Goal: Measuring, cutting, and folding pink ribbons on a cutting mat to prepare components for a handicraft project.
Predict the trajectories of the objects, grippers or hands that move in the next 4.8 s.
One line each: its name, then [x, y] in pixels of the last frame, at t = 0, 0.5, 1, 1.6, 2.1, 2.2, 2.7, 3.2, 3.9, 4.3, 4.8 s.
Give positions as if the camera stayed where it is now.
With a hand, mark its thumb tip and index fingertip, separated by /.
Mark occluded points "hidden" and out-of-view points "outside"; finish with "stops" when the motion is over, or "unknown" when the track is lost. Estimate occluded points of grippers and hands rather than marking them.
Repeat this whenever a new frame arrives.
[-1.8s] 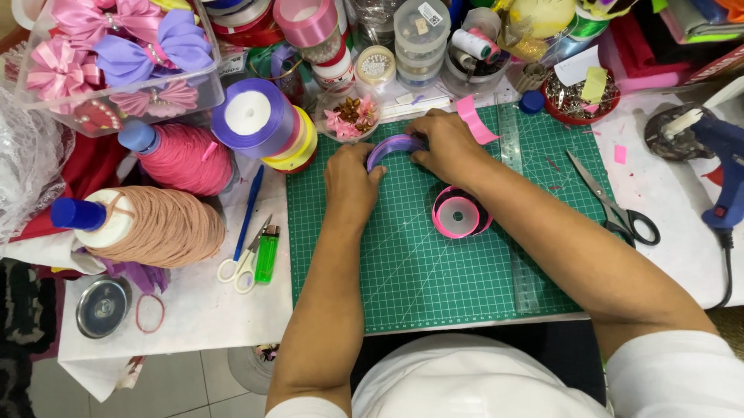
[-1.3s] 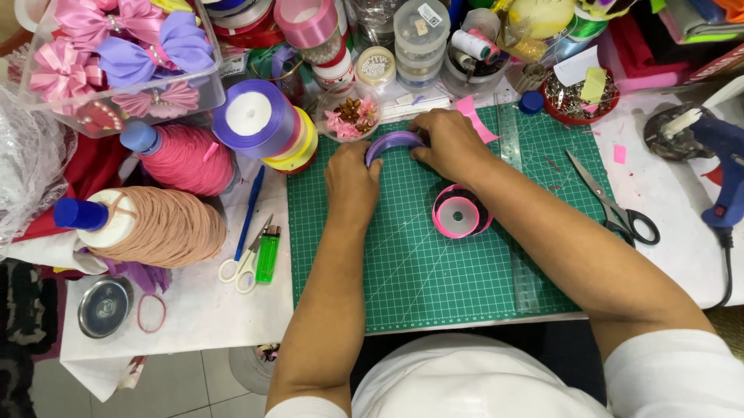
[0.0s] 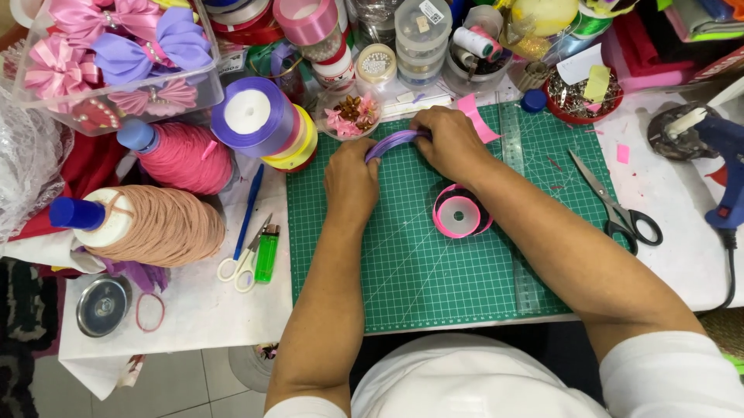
pink ribbon strip: [475, 118] [475, 118] [492, 121] [497, 123] [545, 62] [482, 107] [428, 146] [435, 149] [461, 166] stops
roll of pink ribbon: [458, 214] [458, 214] [484, 205] [468, 211] [456, 215] [455, 216] [452, 224] [457, 216] stops
left hand: [375, 160]/[377, 144] [390, 166]/[369, 168] [497, 213]/[494, 197] [490, 224]/[496, 215] [477, 147]/[479, 149] [450, 144]/[455, 146] [413, 130]/[434, 121] [436, 148]/[449, 133] [467, 174]/[480, 178] [466, 176]/[476, 180] [456, 178]/[468, 164]
right hand: [419, 141]/[412, 129] [497, 124]/[487, 108] [499, 129]/[498, 129] [510, 122]/[506, 121] [536, 107]/[533, 115] [489, 145]/[486, 153] [430, 181]/[433, 181] [447, 168]/[449, 163] [463, 163]/[468, 158] [469, 157]/[471, 149] [474, 149]/[477, 142]

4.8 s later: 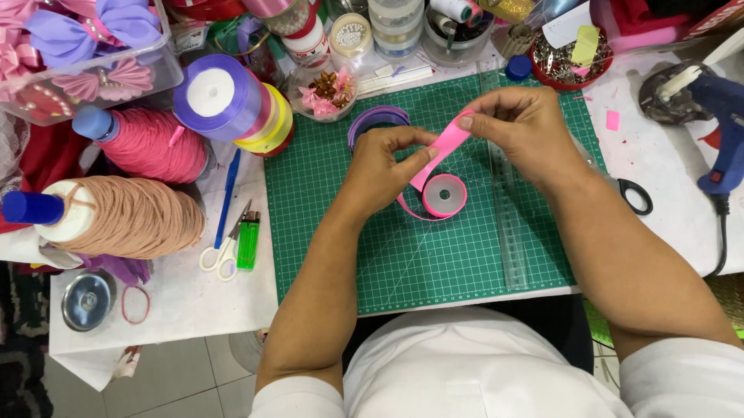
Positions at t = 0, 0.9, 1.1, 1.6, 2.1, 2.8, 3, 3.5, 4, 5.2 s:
pink ribbon strip: [448, 140] [459, 137] [460, 135] [456, 130] [418, 93] [418, 93] [418, 95] [422, 100] [426, 100] [408, 113]
large black-handled scissors: [613, 183] hidden hidden hidden [606, 180] [521, 168] [510, 161] [496, 153] [498, 154] [517, 139]
left hand: [435, 153]/[447, 138] [435, 169]/[439, 158] [434, 171]/[444, 163] [432, 170]/[442, 161] [421, 130]/[423, 116] [421, 131]/[422, 118] [423, 134]/[424, 119] [424, 137]/[426, 123] [425, 139]/[430, 126] [409, 131]/[413, 120]
right hand: [453, 122]/[456, 114] [472, 113]/[475, 104] [474, 112]/[476, 105] [498, 107]/[498, 95] [618, 209]/[633, 198] [558, 201]/[548, 175] [557, 187]/[543, 161] [546, 171]/[532, 152] [544, 168]/[529, 154] [560, 156]/[554, 144]

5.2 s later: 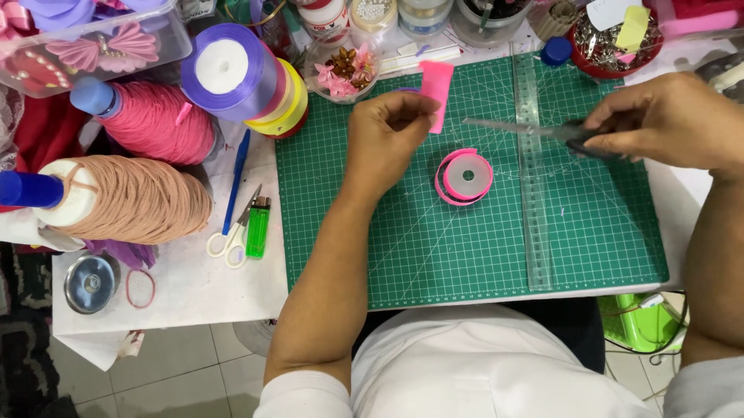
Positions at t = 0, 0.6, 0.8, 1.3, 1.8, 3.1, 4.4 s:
pink ribbon strip: [435, 98] [461, 132] [460, 132] [458, 133] [452, 135] [484, 119] [446, 93]
large black-handled scissors: [551, 131] [573, 114] [570, 116] [639, 121] stops
pink ribbon strip: [438, 93] [455, 115] [457, 114] [404, 91] stops
left hand: [435, 118]/[440, 106] [403, 150]/[427, 115] [405, 151]/[429, 122] [427, 150]/[432, 113] [416, 145]/[432, 119] [480, 129]/[506, 120] [439, 107]/[465, 99]
right hand: [592, 151]/[587, 137] [610, 134]/[616, 111] [610, 139]/[615, 116] [486, 131]/[484, 118] [470, 135]/[463, 124] [497, 100]/[506, 85] [466, 135]/[464, 123]

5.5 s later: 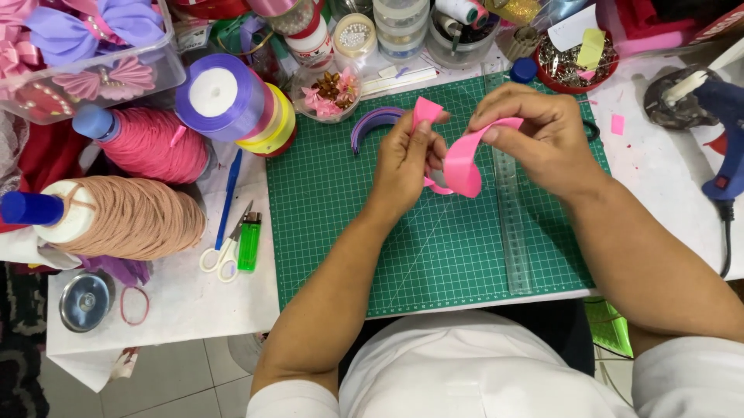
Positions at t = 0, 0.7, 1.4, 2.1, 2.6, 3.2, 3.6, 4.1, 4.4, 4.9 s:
pink ribbon strip: [425, 113] [449, 127] [468, 141] [463, 162] [475, 178] [466, 139] stops
roll of pink ribbon: [442, 180] [464, 180] [472, 185] [463, 193] [463, 201] [463, 181] stops
left hand: [423, 124]/[448, 116] [448, 134]/[470, 142] [458, 144]/[480, 155] [456, 146]/[491, 162] [473, 173]/[477, 182] [459, 139]/[462, 149] [463, 138]/[457, 116] [464, 140]/[458, 119] stops
right hand: [477, 133]/[471, 129] [452, 140]/[457, 124] [454, 151]/[468, 139] [463, 166]/[475, 155] [472, 182]/[477, 165] [467, 132]/[475, 108] [468, 126]/[479, 106] stops

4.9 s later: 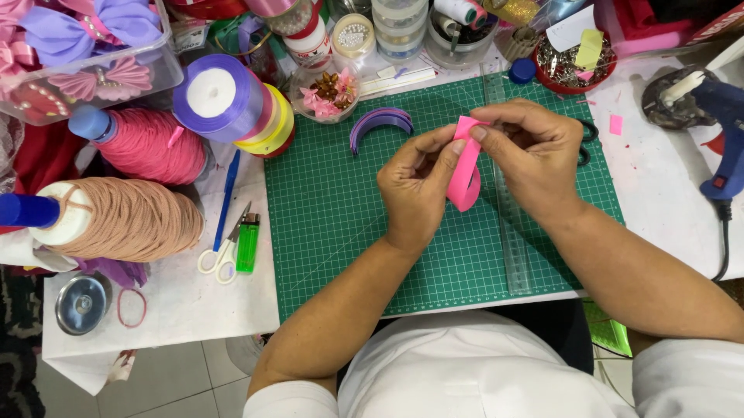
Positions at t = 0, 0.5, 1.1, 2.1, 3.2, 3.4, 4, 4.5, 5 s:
pink ribbon strip: [467, 145] [464, 144] [464, 145] [447, 135] [427, 129] [427, 128] [425, 128] stops
roll of pink ribbon: [462, 186] [461, 184] [462, 184] [445, 176] stops
left hand: [465, 142]/[456, 124] [457, 139]/[445, 123] [459, 139]/[450, 125] [446, 138]/[423, 101] [414, 117]/[379, 108] [412, 116]/[377, 106] [413, 113]/[398, 106] [401, 107]/[386, 90] [400, 109]/[384, 87]
right hand: [468, 125]/[473, 109] [467, 130]/[479, 102] [467, 129]/[480, 104] [454, 138]/[457, 110] [442, 143]/[445, 132] [440, 146]/[442, 134] [441, 146]/[442, 136] [440, 151]/[439, 142] [441, 152]/[441, 143]

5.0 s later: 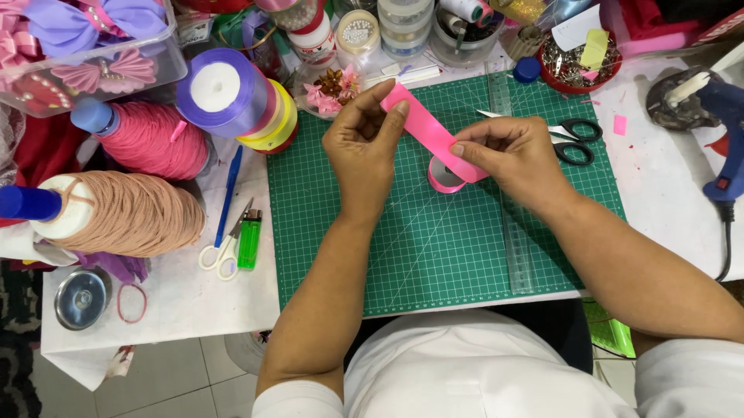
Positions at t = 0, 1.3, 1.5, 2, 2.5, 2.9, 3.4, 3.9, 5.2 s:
pink ribbon strip: [430, 131] [463, 231] [453, 228] [441, 281] [427, 260] [419, 251] [418, 240] [411, 234] [410, 238]
large black-handled scissors: [551, 132] [551, 132] [551, 132] [551, 132] [534, 122] [553, 132] [554, 132] [568, 207] [495, 244]
left hand: [407, 106]/[391, 84] [450, 271]/[456, 228] [438, 211]/[460, 186] [460, 245]/[458, 194] [440, 222]/[435, 170] [434, 212]/[439, 181] [437, 204]/[445, 197] [428, 196]/[449, 183] [429, 203]/[451, 186]
right hand: [446, 150]/[446, 140] [488, 196]/[499, 186] [478, 232]/[518, 223] [467, 241]/[493, 251] [517, 172]/[520, 165] [587, 175]/[601, 150] [585, 159]/[592, 138] [592, 242]/[598, 224] [510, 277]/[509, 273]

